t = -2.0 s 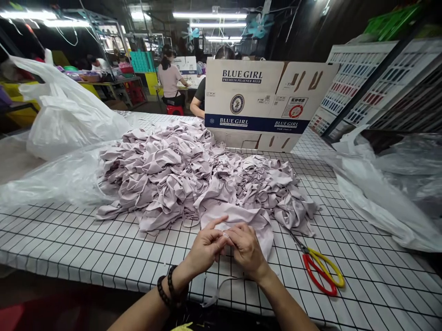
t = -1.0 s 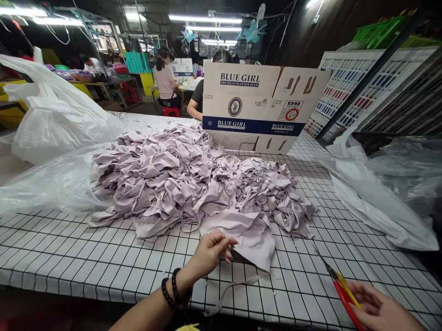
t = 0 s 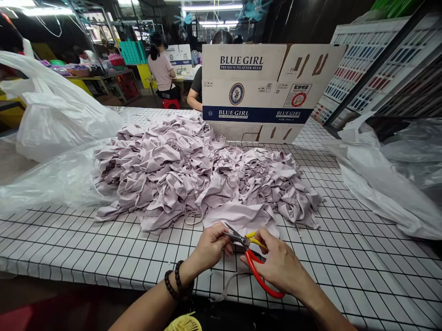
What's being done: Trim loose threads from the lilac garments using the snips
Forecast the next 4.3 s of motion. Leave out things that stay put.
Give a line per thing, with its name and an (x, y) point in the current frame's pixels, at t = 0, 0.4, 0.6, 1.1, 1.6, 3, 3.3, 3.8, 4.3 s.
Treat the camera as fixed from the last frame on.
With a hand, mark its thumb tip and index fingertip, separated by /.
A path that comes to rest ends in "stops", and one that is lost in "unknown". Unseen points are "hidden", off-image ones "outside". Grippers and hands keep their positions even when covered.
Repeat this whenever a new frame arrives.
red and yellow handled snips: (256, 254) (256, 255) (256, 255) (255, 253) (253, 252) (347, 276) stops
lilac garment: (242, 223) (242, 224) (242, 223) (241, 222) (242, 224) (244, 243) (233, 256) (235, 260) (242, 238)
left hand: (236, 236)/(233, 242) (236, 235)/(234, 243) (236, 235)/(234, 244) (236, 235)/(235, 244) (235, 235)/(234, 245) (193, 249)/(196, 248) (201, 246)/(202, 239) (207, 248)/(201, 249) (225, 241)/(218, 230)
right hand: (245, 256)/(258, 249) (247, 254)/(261, 251) (247, 253)/(261, 251) (248, 251)/(261, 250) (245, 249)/(259, 252) (295, 248)/(286, 240) (270, 247)/(264, 247) (281, 252)/(276, 254) (267, 228)/(271, 230)

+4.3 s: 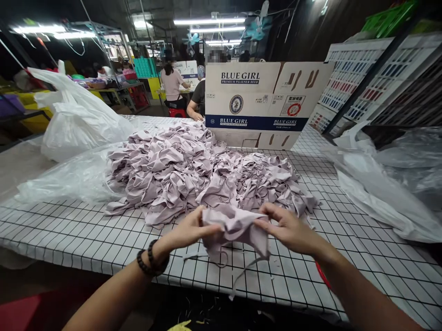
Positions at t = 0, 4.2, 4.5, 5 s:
lilac garment: hidden (222, 211) (224, 209) (228, 219)
left hand: (219, 229)/(214, 222) (208, 193)/(210, 191) (215, 208)/(220, 204) (225, 260)/(223, 250)

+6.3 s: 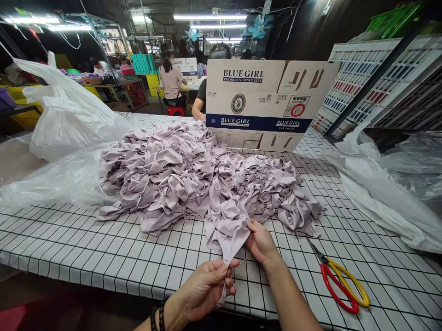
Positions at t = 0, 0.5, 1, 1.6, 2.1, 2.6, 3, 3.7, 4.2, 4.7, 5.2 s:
red and yellow handled snips: (335, 275) (335, 275) (335, 275) (345, 292) (266, 265) (258, 262) (259, 264) (258, 268) (258, 269) (331, 277) (327, 273)
lilac garment: (229, 225) (226, 226) (226, 221) (226, 222) (226, 219) (225, 219) (225, 218) (224, 219) (224, 220) (224, 224) (218, 224)
left hand: (230, 269)/(238, 263) (226, 253)/(231, 267) (233, 240)/(235, 255) (242, 247)/(243, 257) (238, 243)/(243, 256) (238, 245)/(240, 259) (239, 246)/(241, 260) (237, 247)/(238, 262) (238, 246)/(237, 264) (224, 250)/(226, 268) (199, 245)/(202, 256)
right hand: (243, 219)/(242, 215) (231, 248)/(218, 246) (296, 252)/(291, 245) (345, 303)/(350, 305) (257, 282)/(267, 267) (247, 280)/(261, 265) (247, 273)/(261, 266) (247, 270)/(264, 271) (251, 270)/(268, 273) (332, 275)/(338, 285) (220, 190)/(217, 198)

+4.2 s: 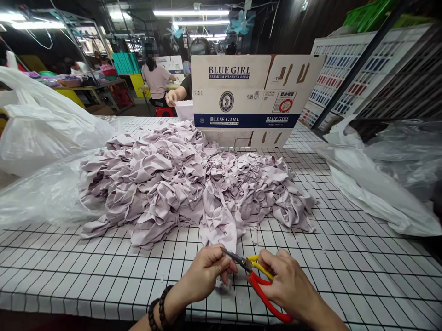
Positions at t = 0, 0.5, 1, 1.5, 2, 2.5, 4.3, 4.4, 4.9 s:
red and yellow handled snips: (258, 275) (329, 270) (326, 270) (319, 269) (319, 269) (319, 269) (270, 273) (256, 264) (247, 258)
lilac garment: (220, 227) (219, 231) (213, 232) (206, 233) (208, 234) (206, 241) (209, 235) stops
left hand: (235, 256)/(236, 274) (221, 261)/(225, 280) (194, 258)/(198, 269) (211, 227)/(224, 238) (215, 240)/(222, 243) (221, 268)/(231, 268) (228, 244)/(235, 257) (226, 245)/(230, 265) (223, 248)/(225, 270)
right hand: (251, 276)/(269, 278) (329, 269)/(336, 278) (213, 195)/(211, 202) (224, 231)/(216, 219) (237, 240)/(220, 226) (230, 247)/(222, 251) (269, 292)/(273, 269) (252, 284)/(259, 258) (244, 264)/(256, 254)

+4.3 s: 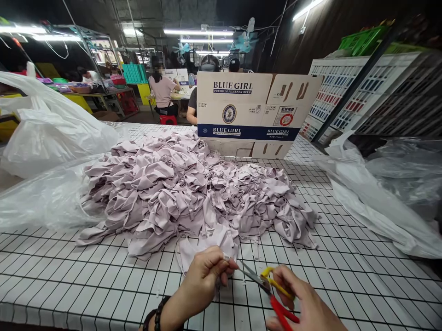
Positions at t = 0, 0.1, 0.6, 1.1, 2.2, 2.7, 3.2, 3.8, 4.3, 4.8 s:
red and yellow handled snips: (273, 293) (258, 283) (250, 276) (247, 277) (287, 268) (320, 290) stops
lilac garment: (209, 247) (211, 246) (209, 245) (207, 246) (208, 248) (209, 255) (210, 233) (184, 229) (161, 134) hidden
left hand: (229, 258)/(235, 273) (227, 260)/(230, 281) (224, 263)/(226, 287) (227, 261)/(232, 279) (227, 262)/(231, 282) (234, 289)/(247, 312) (207, 274)/(210, 272) (183, 219)/(188, 213) unknown
right hand: (271, 313)/(275, 288) (253, 303)/(261, 275) (245, 281)/(257, 271) (242, 281)/(262, 281) (278, 268)/(297, 280) unknown

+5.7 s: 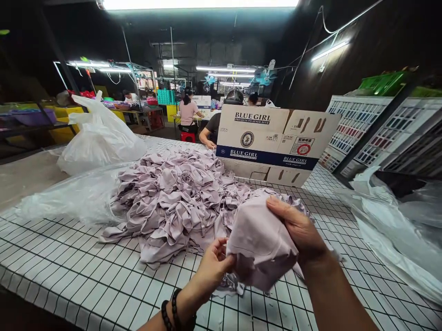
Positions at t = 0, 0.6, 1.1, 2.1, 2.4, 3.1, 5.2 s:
red and yellow handled snips: outside outside outside outside outside hidden (314, 322)
lilac garment: (261, 243) (240, 250) (236, 271) (242, 273) (237, 281) (248, 285) (246, 284)
left hand: (239, 255)/(231, 243) (224, 252)/(222, 252) (212, 259)/(211, 267) (231, 261)/(230, 266) (229, 266)/(219, 273) (242, 280)/(248, 292) (250, 267)/(257, 280)
right hand: (267, 200)/(262, 203) (232, 211)/(235, 216) (234, 241)/(228, 231) (214, 232)/(212, 225) (227, 254)/(231, 260) (227, 268)/(227, 265) outside/(310, 323)

